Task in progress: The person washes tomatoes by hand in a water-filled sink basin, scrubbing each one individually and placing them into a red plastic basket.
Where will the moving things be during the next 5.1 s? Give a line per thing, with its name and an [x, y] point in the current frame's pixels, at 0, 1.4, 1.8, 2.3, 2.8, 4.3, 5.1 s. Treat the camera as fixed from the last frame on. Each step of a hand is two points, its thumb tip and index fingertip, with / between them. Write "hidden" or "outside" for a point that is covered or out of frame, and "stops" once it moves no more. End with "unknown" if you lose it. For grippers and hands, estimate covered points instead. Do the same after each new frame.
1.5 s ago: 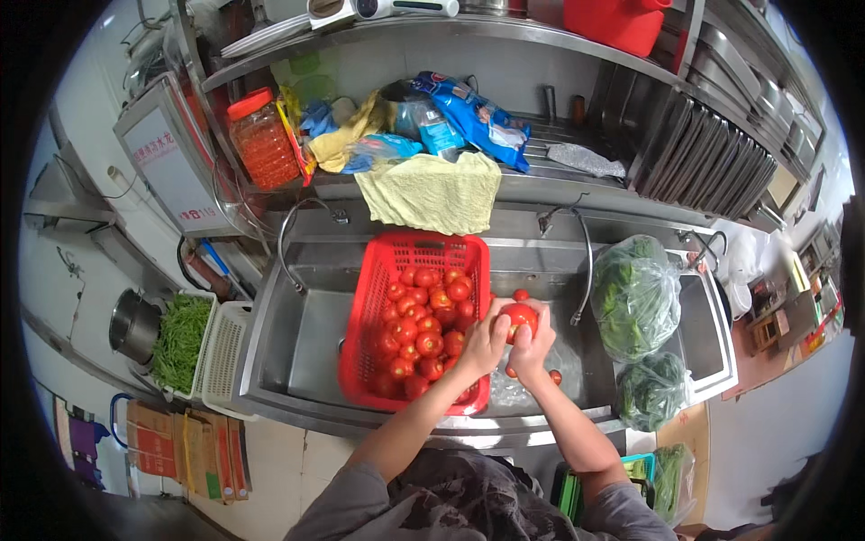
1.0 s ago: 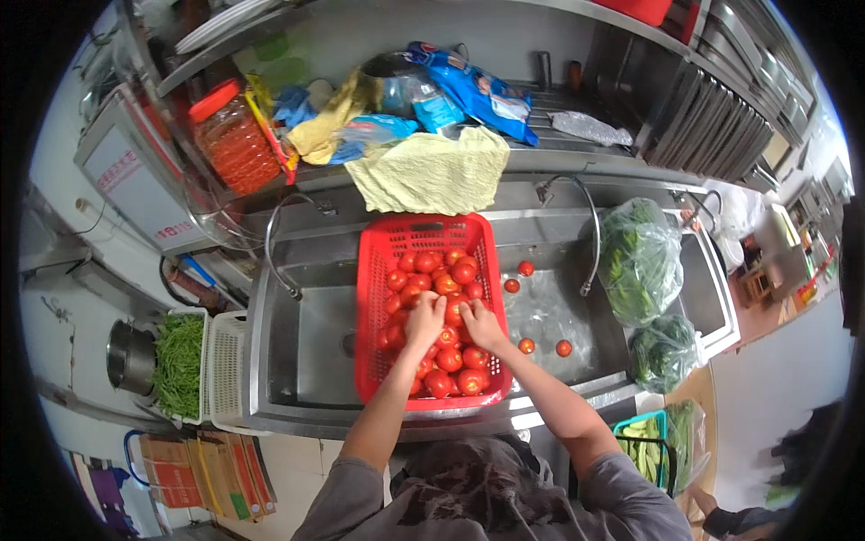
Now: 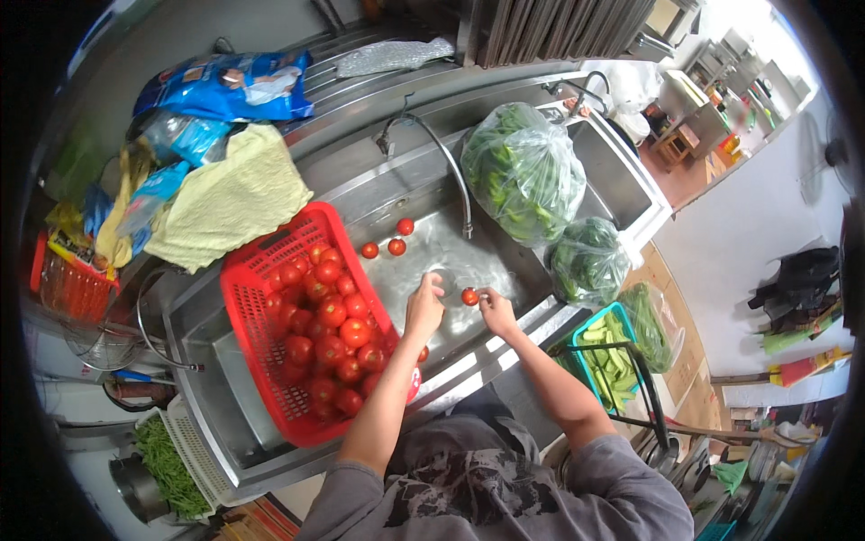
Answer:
red tomato: [469, 296] [458, 297] [439, 256] [412, 298] [446, 263] [354, 380] [352, 370]
left hand: [433, 294]/[437, 281] [447, 290]/[456, 295] [431, 244]/[430, 253] [396, 293]/[401, 282] [428, 255]/[427, 250] [349, 386]/[342, 375] [342, 367]/[331, 357]
right hand: [483, 298]/[480, 292] [463, 284]/[464, 301] [441, 243]/[438, 261] [420, 278]/[415, 288] [463, 255]/[448, 243] [359, 375]/[357, 364] [374, 343]/[376, 337]

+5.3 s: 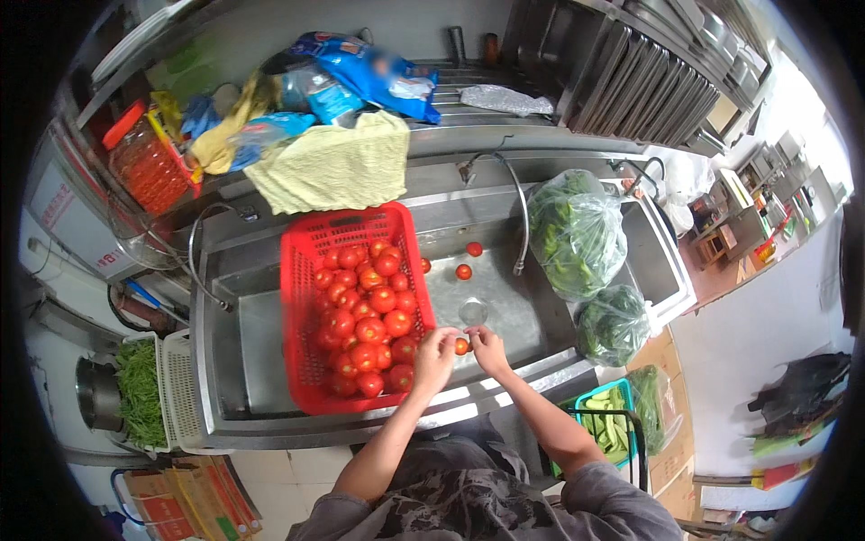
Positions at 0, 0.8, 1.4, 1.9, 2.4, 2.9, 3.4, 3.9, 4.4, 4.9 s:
red tomato: [474, 249] [474, 249] [484, 256] [485, 313] [504, 322] [485, 290] [415, 283] [377, 292] [355, 276] [360, 281]
red tomato: [464, 272] [453, 287] [448, 328] stops
left hand: [453, 337]/[455, 333] [464, 269]/[464, 262] [466, 264]/[465, 260] [470, 309]/[476, 319] [489, 309]/[488, 324] [473, 279]/[469, 278] [411, 280]/[405, 270] [364, 287]/[373, 280] [344, 273]/[342, 276] [343, 272]/[336, 275]
right hand: [473, 332]/[468, 329] [492, 269]/[490, 267] [476, 263]/[475, 262] [486, 316]/[488, 324] [509, 312]/[495, 329] [498, 277]/[483, 285] [429, 271]/[423, 282] [390, 275]/[384, 279] [356, 270]/[363, 266] [387, 262]/[384, 260]

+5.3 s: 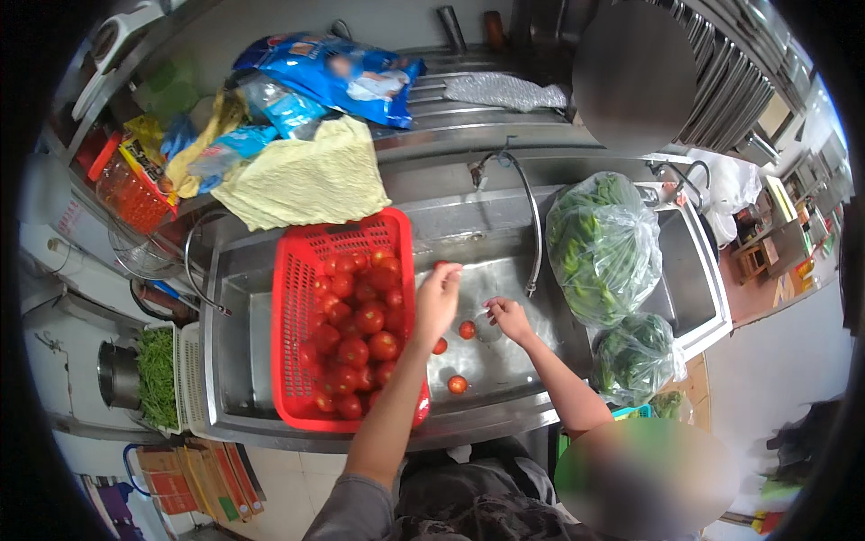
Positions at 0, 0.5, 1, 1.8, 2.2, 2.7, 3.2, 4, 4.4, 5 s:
red tomato: [466, 330] [466, 330] [467, 347] [488, 342] [482, 298] [477, 301] [419, 303] [364, 298] [363, 299] hidden
left hand: [456, 275]/[459, 268] [460, 346]/[457, 340] [476, 327]/[470, 326] [505, 325]/[496, 319] [515, 291]/[505, 287] [492, 296]/[485, 286] [410, 308]/[401, 304] [351, 291]/[349, 290] [355, 295]/[352, 290] [430, 298]/[433, 292]
right hand: [494, 304]/[485, 306] [497, 332]/[489, 328] [477, 334]/[473, 322] [516, 320]/[505, 326] [522, 291]/[511, 306] [506, 291]/[494, 301] [421, 308]/[419, 318] [358, 290]/[369, 285] [373, 295]/[378, 289] [483, 319]/[477, 317]

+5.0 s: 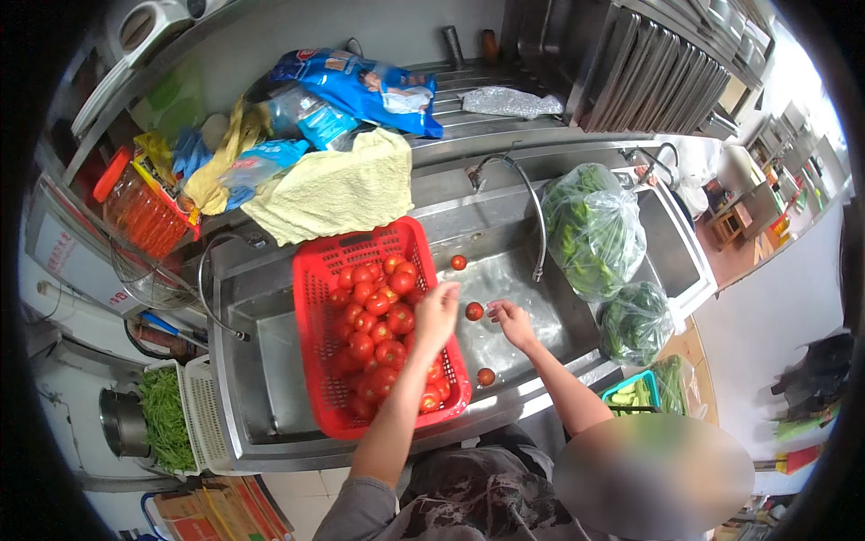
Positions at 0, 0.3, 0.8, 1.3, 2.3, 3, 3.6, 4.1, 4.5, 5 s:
red tomato: [474, 311] [474, 311] [474, 311] [494, 328] [552, 260] [481, 288] [398, 298] [398, 299] [400, 294] hidden
left hand: [455, 290]/[455, 285] [504, 324]/[504, 317] [468, 327]/[459, 324] [481, 334]/[481, 344] [521, 254]/[515, 259] [467, 271]/[465, 268] [390, 284]/[393, 287] [391, 290]/[389, 287] [394, 298]/[386, 288] [494, 299]/[498, 293]
right hand: [498, 306]/[491, 306] [513, 324]/[506, 324] [492, 313]/[488, 306] [487, 337]/[489, 339] [538, 247]/[525, 253] [487, 268]/[477, 275] [405, 281]/[407, 284] [405, 289]/[415, 290] [413, 300]/[416, 290] [510, 312]/[502, 314]

